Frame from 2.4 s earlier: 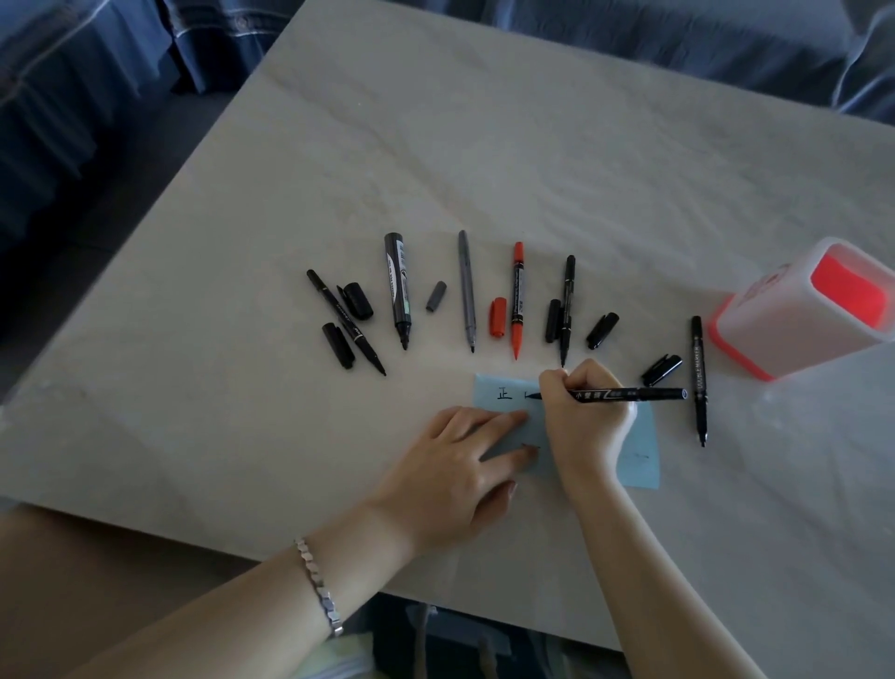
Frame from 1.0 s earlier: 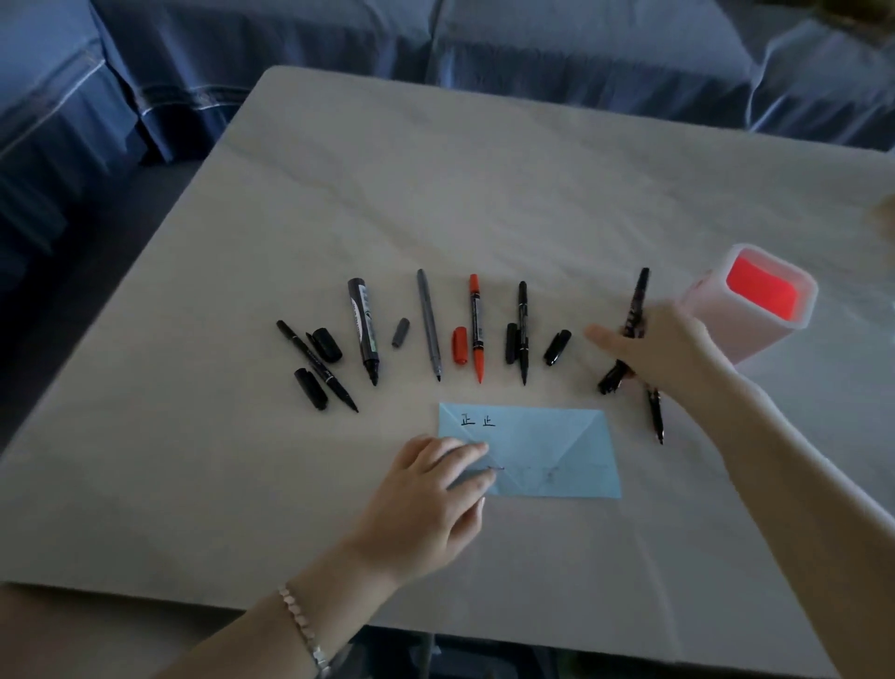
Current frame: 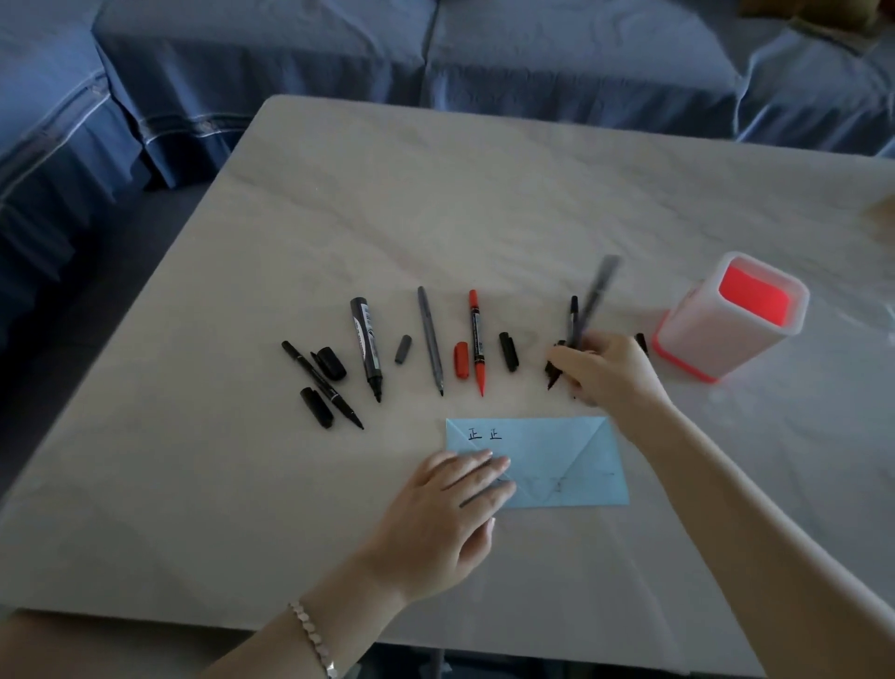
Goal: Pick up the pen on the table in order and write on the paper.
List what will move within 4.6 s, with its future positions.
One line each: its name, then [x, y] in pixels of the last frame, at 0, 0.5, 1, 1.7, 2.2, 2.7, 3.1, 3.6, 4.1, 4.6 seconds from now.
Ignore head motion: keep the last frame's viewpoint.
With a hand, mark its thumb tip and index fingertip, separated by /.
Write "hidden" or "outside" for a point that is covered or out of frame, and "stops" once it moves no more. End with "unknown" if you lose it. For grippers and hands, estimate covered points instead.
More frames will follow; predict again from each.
thin black marker pen: [585, 319] [586, 416] [577, 425] [574, 426] [573, 427] [596, 426] [583, 343] [522, 352] stops
red marker pen: [477, 342] [477, 342] [477, 342] [477, 342] [477, 342] [477, 342] [477, 342] [477, 342] [481, 336] [644, 424]
right hand: [555, 357]/[561, 368] [520, 383]/[540, 419] [525, 404]/[540, 439] [525, 413]/[544, 442] [522, 414]/[541, 443] [545, 404]/[556, 436] [553, 333]/[568, 339] [511, 332]/[521, 348] [471, 348]/[508, 358] [575, 406]/[584, 406]

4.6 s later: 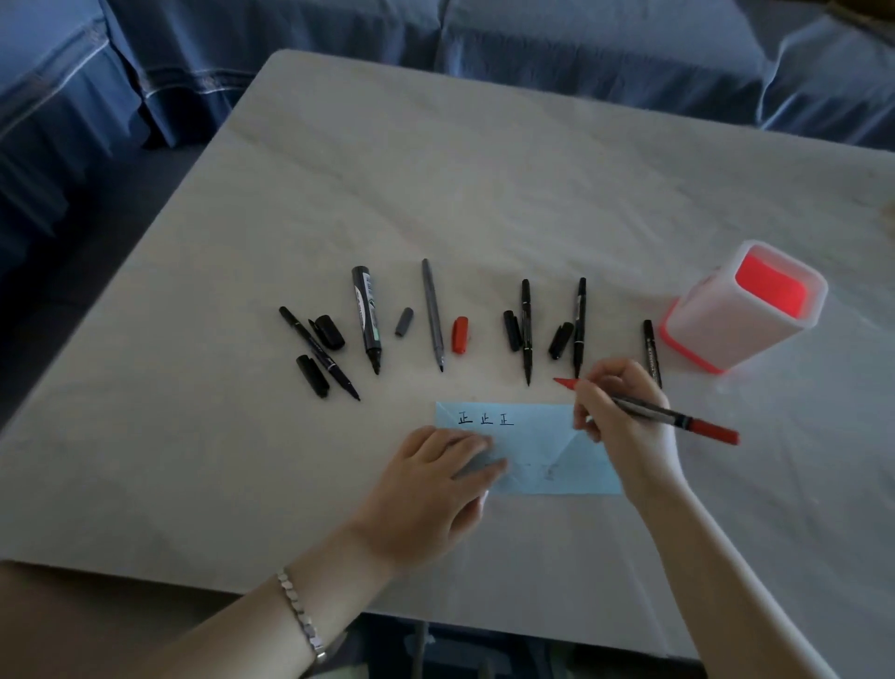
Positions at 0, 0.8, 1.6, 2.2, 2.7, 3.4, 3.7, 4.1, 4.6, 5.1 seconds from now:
red marker pen: [647, 410] [601, 416] [602, 415] [599, 416] [630, 410] [500, 318] [485, 278] [500, 327] stops
slim gray pen: [434, 315] [434, 315] [434, 315] [434, 315] [434, 315] [434, 315] [434, 315] [432, 316] [652, 379] [608, 412]
light blue paper: [526, 448] [526, 448] [526, 448] [526, 448] [526, 448] [516, 445] [504, 453] [502, 455] [502, 448] [498, 445]
left hand: [486, 493]/[501, 470] [509, 498]/[523, 468] [507, 493]/[521, 467] [510, 495]/[523, 466] [508, 497]/[521, 468] [482, 486]/[488, 475] [480, 484]/[481, 479] [482, 481]/[480, 479] [478, 488]/[483, 483] [522, 516]/[525, 471]
right hand: [578, 389]/[587, 389] [546, 388]/[555, 421] [547, 396]/[563, 425] [542, 397]/[553, 425] [580, 379]/[578, 417] [485, 311]/[508, 337] [463, 304]/[475, 313] [441, 320]/[452, 328] [597, 377]/[599, 377] [541, 384]/[546, 386]

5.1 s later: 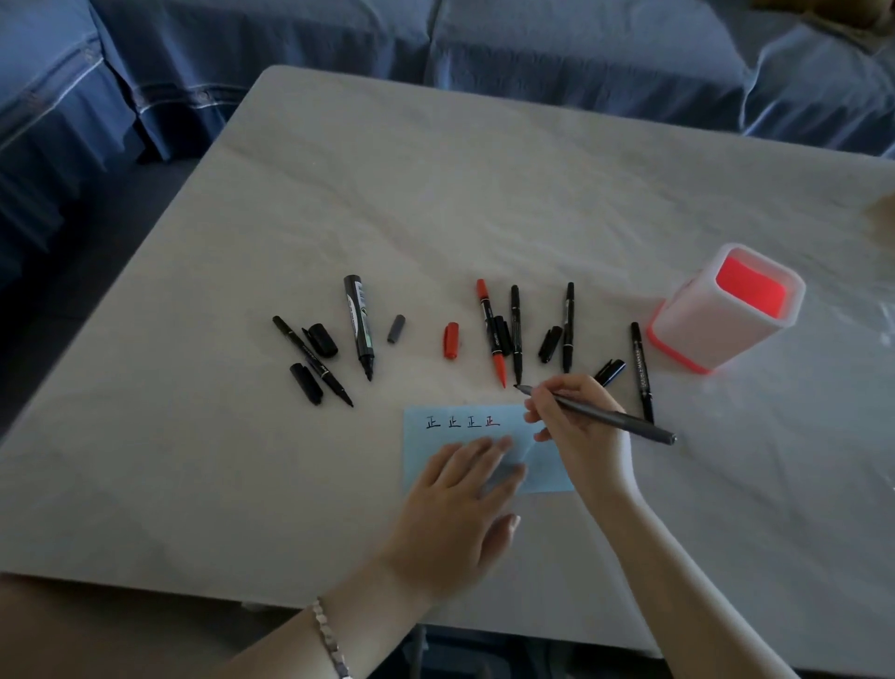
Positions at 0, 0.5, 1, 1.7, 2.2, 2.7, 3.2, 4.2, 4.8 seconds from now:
slim gray pen: [597, 413] [596, 417] [586, 416] [594, 416] [593, 417] [618, 348] [430, 316] [421, 319] [421, 319]
thick black whiteboard marker: [359, 326] [359, 326] [359, 326] [359, 326] [359, 326] [359, 326] [359, 326] [360, 324] [672, 424]
right hand: [532, 387]/[537, 389] [538, 390]/[549, 419] [530, 389]/[549, 420] [537, 396]/[556, 419] [536, 402]/[556, 423] [557, 339]/[563, 382] [413, 310]/[431, 323] [365, 340]/[394, 357] [619, 418]/[625, 399]

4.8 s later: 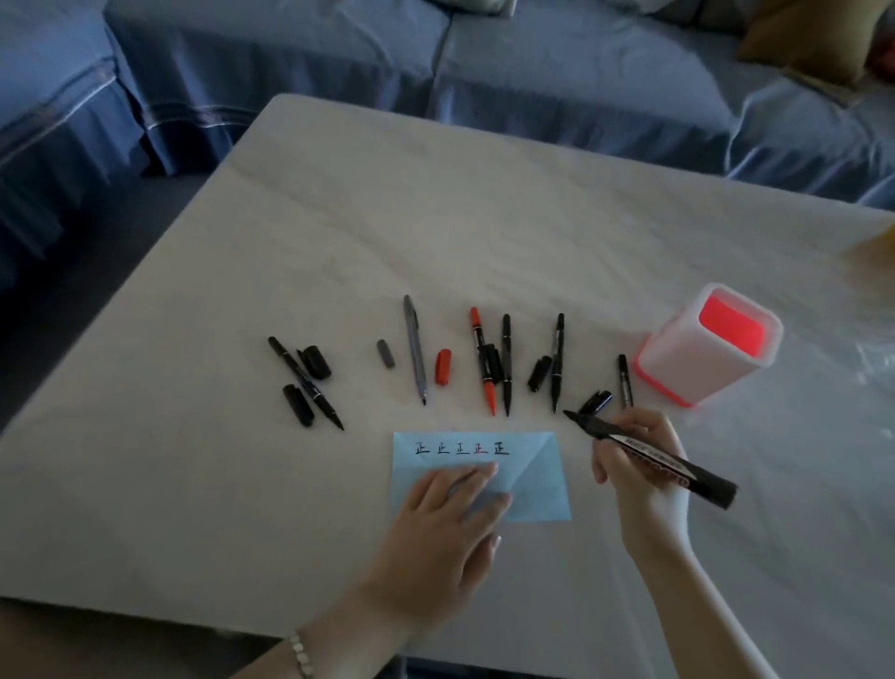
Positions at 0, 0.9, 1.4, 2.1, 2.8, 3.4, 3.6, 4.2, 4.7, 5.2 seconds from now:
thick black whiteboard marker: [654, 459] [594, 447] [595, 447] [598, 447] [609, 451] [541, 375] [417, 338] [354, 335] [364, 351] [364, 351]
thin black marker pen: [306, 382] [306, 382] [306, 382] [306, 382] [306, 382] [306, 382] [306, 382] [306, 382] [334, 346] [649, 452]
left hand: [497, 535]/[504, 499] [524, 544]/[523, 503] [523, 541]/[526, 504] [524, 540]/[527, 505] [523, 541]/[525, 504] [451, 539]/[465, 515] [450, 538]/[466, 513] [454, 536]/[466, 517] [451, 537]/[464, 512] [463, 539]/[473, 513]
right hand: [604, 451]/[610, 432] [544, 418]/[556, 446] [545, 421]/[556, 448] [547, 424]/[560, 452] [562, 428]/[572, 449] [501, 369]/[526, 382] [398, 331]/[419, 356] [329, 349]/[354, 353] [339, 371]/[349, 383] [589, 426]/[588, 417]

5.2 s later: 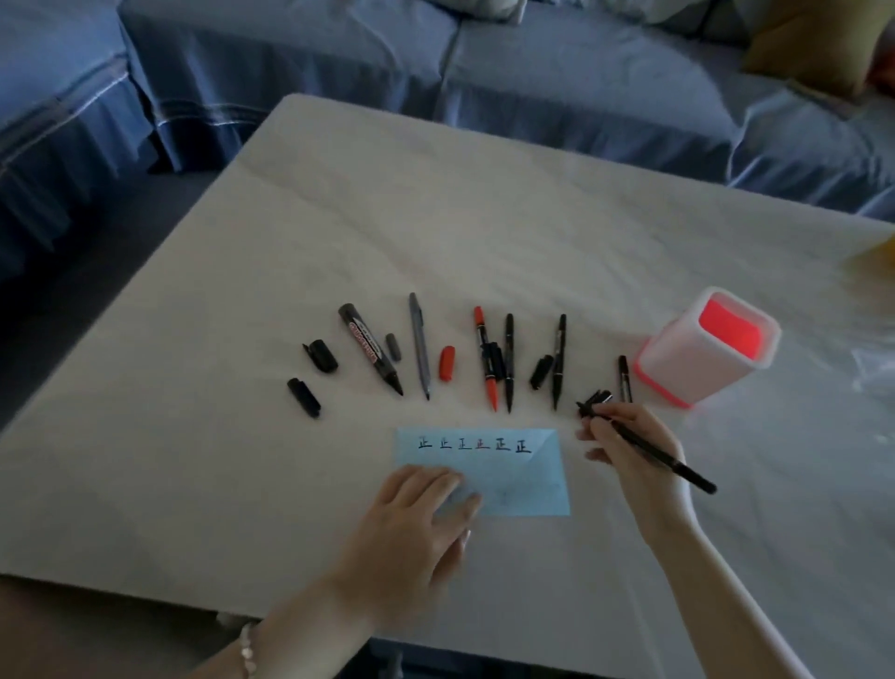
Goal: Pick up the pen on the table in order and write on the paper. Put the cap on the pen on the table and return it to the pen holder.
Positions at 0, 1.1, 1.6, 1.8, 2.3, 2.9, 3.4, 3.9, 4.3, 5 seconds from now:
thin black marker pen: [647, 448] [612, 446] [617, 449] [617, 449] [617, 448] [635, 454] [612, 429] [572, 425] [652, 463] [659, 469]
slim black pen cap: [303, 398] [303, 398] [303, 398] [303, 398] [303, 398] [303, 398] [303, 398] [326, 401] [499, 440] [535, 454]
left hand: [464, 531]/[473, 506] [542, 538]/[547, 498] [544, 537]/[546, 497] [542, 539]/[547, 496] [544, 536]/[546, 496] [544, 538]/[548, 495] [335, 399]/[295, 367] [333, 390]/[328, 390] [527, 450]/[540, 433] [570, 469]/[592, 455]
right hand: [589, 423]/[588, 414] [567, 421]/[575, 453] [568, 431]/[580, 457] [569, 429]/[585, 457] [566, 431]/[585, 458] [586, 424]/[589, 450] [545, 383]/[557, 412] [500, 386]/[523, 418] [636, 404]/[612, 459] [690, 396]/[607, 460]

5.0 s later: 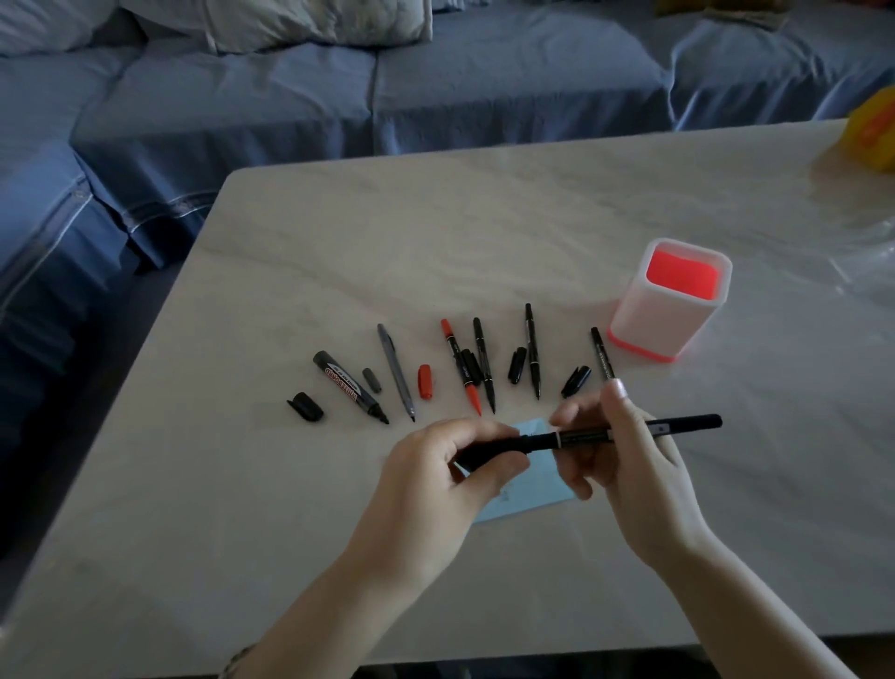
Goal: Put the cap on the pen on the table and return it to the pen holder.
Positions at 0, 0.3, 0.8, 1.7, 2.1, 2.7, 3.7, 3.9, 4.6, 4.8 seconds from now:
thick black whiteboard marker: [351, 386] [351, 386] [351, 386] [351, 386] [351, 386] [351, 386] [376, 359] [483, 344] [530, 389] [536, 408]
thin black marker pen: [604, 435] [598, 410] [603, 387] [694, 244] [709, 284] [651, 275] stops
slim black pen cap: [489, 451] [507, 439] [532, 407] [684, 317] hidden hidden hidden hidden hidden hidden
wide black marker cap: [306, 407] [306, 407] [306, 407] [306, 407] [306, 407] [312, 397] [287, 401] [365, 394] [445, 428] [455, 424]
left hand: [528, 456]/[541, 439] [548, 437]/[561, 429] [550, 395]/[534, 384] [586, 317]/[586, 313] [447, 369]/[458, 368] [311, 395]/[305, 393] [285, 399]/[281, 405] [365, 403]/[367, 396] [478, 427]/[488, 423] [483, 424]/[489, 426]
right hand: [610, 361]/[555, 439] [588, 365]/[590, 415] [576, 358]/[594, 408] [679, 261]/[657, 271] [726, 274]/[709, 278] [535, 336]/[522, 320] [366, 353]/[364, 360] [478, 344]/[467, 351] [549, 402]/[528, 376] [561, 355]/[560, 395]

